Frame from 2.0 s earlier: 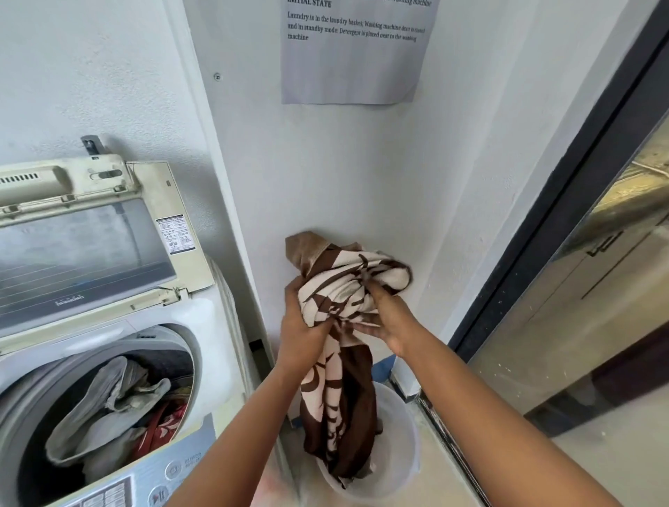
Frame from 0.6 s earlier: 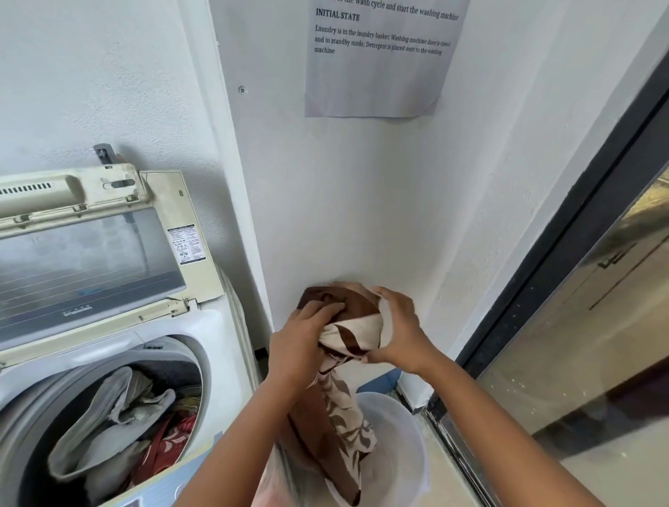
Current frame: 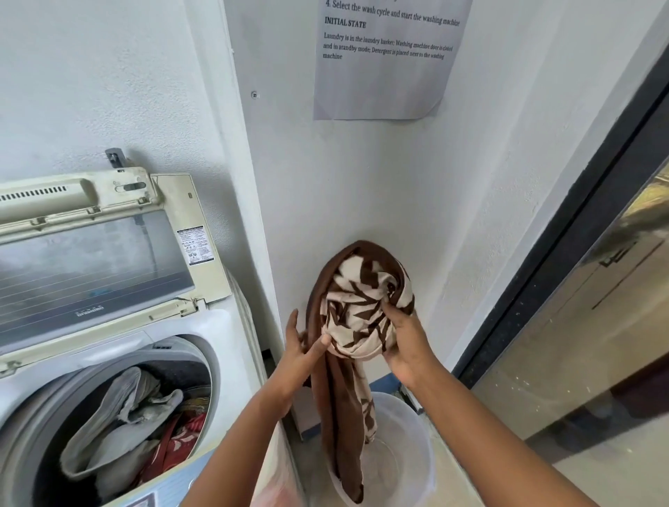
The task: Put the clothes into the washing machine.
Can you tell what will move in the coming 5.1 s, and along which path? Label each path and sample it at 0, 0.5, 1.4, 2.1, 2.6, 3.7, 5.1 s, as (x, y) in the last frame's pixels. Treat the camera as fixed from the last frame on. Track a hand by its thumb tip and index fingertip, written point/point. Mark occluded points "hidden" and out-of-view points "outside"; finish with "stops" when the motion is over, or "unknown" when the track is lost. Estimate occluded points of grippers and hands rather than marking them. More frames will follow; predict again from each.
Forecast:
brown and cream patterned cloth: (355, 319) (339, 361) (354, 333) (358, 344) (369, 306) (368, 351) (392, 335)
left hand: (333, 334)/(303, 305) (312, 365)/(319, 318) (344, 339)/(337, 306) (366, 348)/(358, 284) (369, 367)/(339, 312) (374, 386)/(337, 304) (366, 353)/(353, 325)
right hand: (374, 302)/(375, 288) (367, 367)/(381, 288) (385, 331)/(384, 303) (379, 354)/(377, 301) (434, 288)/(408, 275) (396, 346)/(393, 324) (448, 319)/(409, 343)

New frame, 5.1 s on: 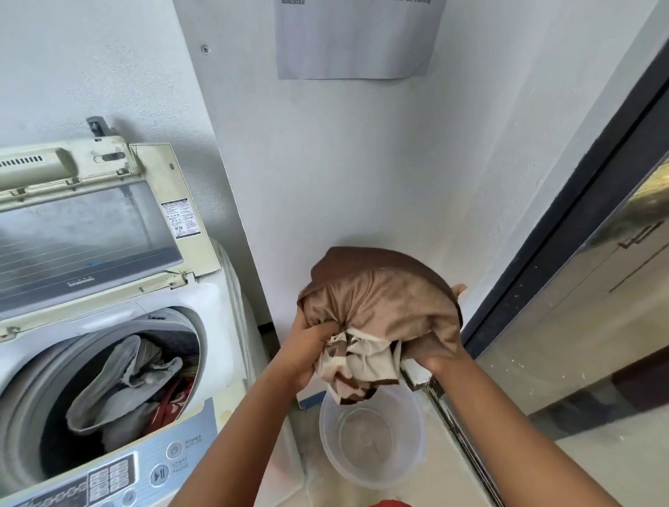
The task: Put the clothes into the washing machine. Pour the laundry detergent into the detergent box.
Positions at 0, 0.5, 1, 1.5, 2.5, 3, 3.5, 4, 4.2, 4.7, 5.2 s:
brown and cream patterned cloth: (376, 314) (363, 314) (269, 327) (111, 355) (128, 419) stops
white detergent drawer: (102, 319) (102, 319) (102, 319) (102, 319) (102, 319) (102, 319) (101, 316) (113, 328) (109, 328) stops
left hand: (342, 332)/(333, 303) (330, 336)/(323, 314) (238, 368)/(225, 359) (53, 420)/(42, 415) (61, 377)/(63, 359) (74, 323)/(92, 330) (66, 317)/(87, 326) (85, 331)/(78, 335) (81, 333)/(89, 339) (78, 329)/(83, 334) (44, 377)/(52, 381)
right hand: (432, 300)/(393, 323) (395, 303)/(393, 292) (302, 316)/(294, 303) (151, 343)/(140, 328) (128, 350)/(155, 339) (108, 299)/(120, 308) (109, 288)/(126, 310) (123, 327)/(137, 326) (121, 327)/(137, 329) (119, 323)/(142, 328) (113, 369)/(135, 367)

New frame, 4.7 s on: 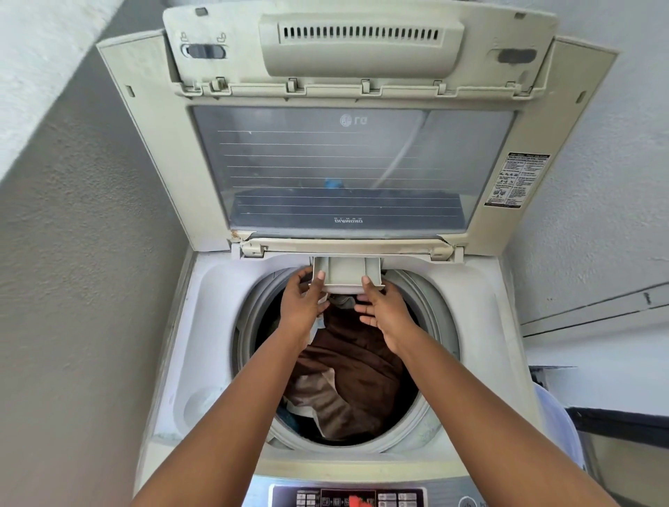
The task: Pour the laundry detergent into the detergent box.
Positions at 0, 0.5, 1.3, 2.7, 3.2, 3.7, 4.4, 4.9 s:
left hand: (323, 271)/(314, 269) (295, 321)/(298, 324) (338, 408)/(328, 391) outside outside unknown
right hand: (362, 278)/(368, 282) (355, 334)/(362, 330) (380, 372)/(382, 366) outside outside outside unknown

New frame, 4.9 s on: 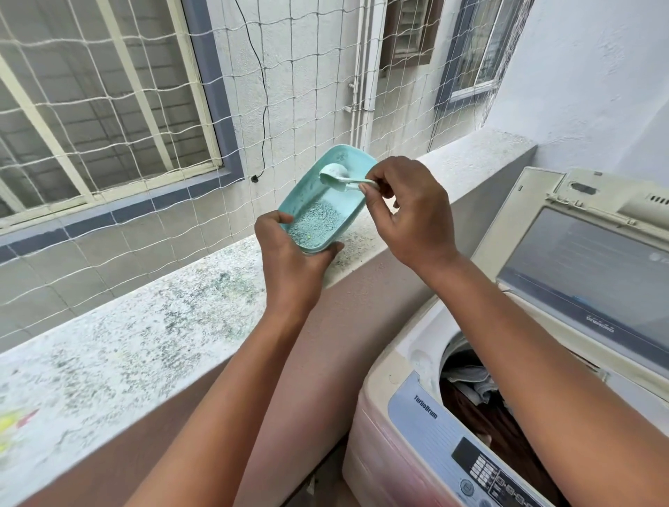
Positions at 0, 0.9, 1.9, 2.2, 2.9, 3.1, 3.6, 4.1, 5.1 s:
teal plastic detergent tub: (327, 200) (341, 207) (340, 215) (337, 232) (350, 227) (350, 227) (355, 223) (350, 225) (347, 222)
small mint-green scoop: (342, 177) (325, 233) (326, 246) (330, 235) (345, 216) (345, 215) (383, 223) (361, 230) (346, 211)
left hand: (340, 241)/(292, 219) (348, 248)/(304, 221) (354, 251)/(320, 211) (363, 256)/(318, 204) (362, 258)/(321, 207) (362, 257)/(320, 206) (355, 259)/(320, 200) (359, 256)/(325, 194) (353, 261)/(316, 199)
right hand: (371, 179)/(376, 184) (345, 243)/(354, 240) (328, 242)/(339, 239) (324, 206)/(335, 212) (371, 198)/(375, 201) (375, 200)/(377, 204) (409, 201)/(416, 205) (357, 196)/(365, 199) (377, 201)/(382, 204)

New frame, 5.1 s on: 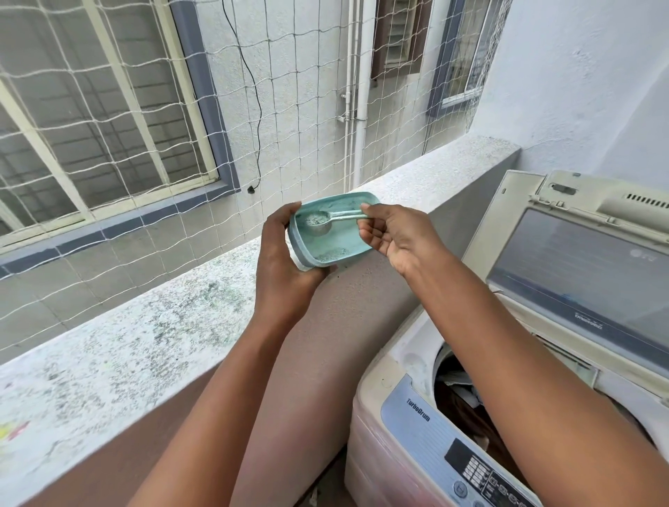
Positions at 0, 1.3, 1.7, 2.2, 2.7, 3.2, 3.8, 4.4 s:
teal plastic detergent tub: (334, 230) (315, 234) stops
small mint-green scoop: (327, 220) (402, 194) (545, 228) (641, 329) (604, 356) (581, 364) (582, 360) (624, 336)
left hand: (337, 267)/(299, 209) (396, 211)/(339, 166) (527, 239)/(492, 201) (547, 332)/(536, 318) (549, 355)/(548, 362) (564, 351)/(555, 363) (551, 356)/(554, 364) (580, 354)/(559, 353)
right hand: (358, 209)/(363, 212) (439, 198)/(441, 201) (589, 241)/(589, 242) outside (638, 371)/(634, 374) (600, 378)/(605, 381) (605, 386)/(602, 384) (649, 367)/(651, 370)

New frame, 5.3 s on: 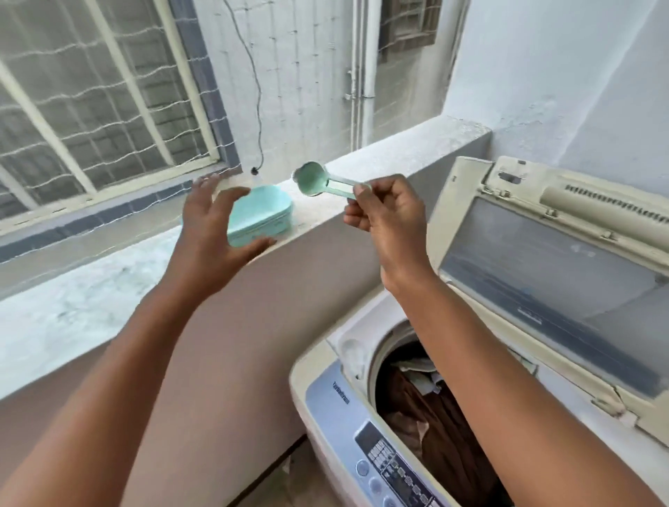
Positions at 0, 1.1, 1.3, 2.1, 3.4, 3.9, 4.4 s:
teal plastic detergent tub: (251, 217) (233, 204) (230, 212) (223, 228) (219, 216) (208, 217) (208, 217)
small mint-green scoop: (321, 182) (214, 221) (233, 206) (207, 226) (247, 200) (251, 199) (333, 190)
left hand: (276, 238)/(246, 197) (233, 248)/(180, 195) (234, 244)/(170, 186) (239, 250)/(173, 188) (235, 247)/(178, 193) (235, 241)/(178, 189) (298, 212)/(287, 172)
right hand: (360, 191)/(366, 195) (246, 214)/(231, 208) (255, 196)/(239, 190) (187, 196)/(192, 201) (277, 203)/(282, 201) (283, 201)/(285, 202) (365, 195)/(368, 196)

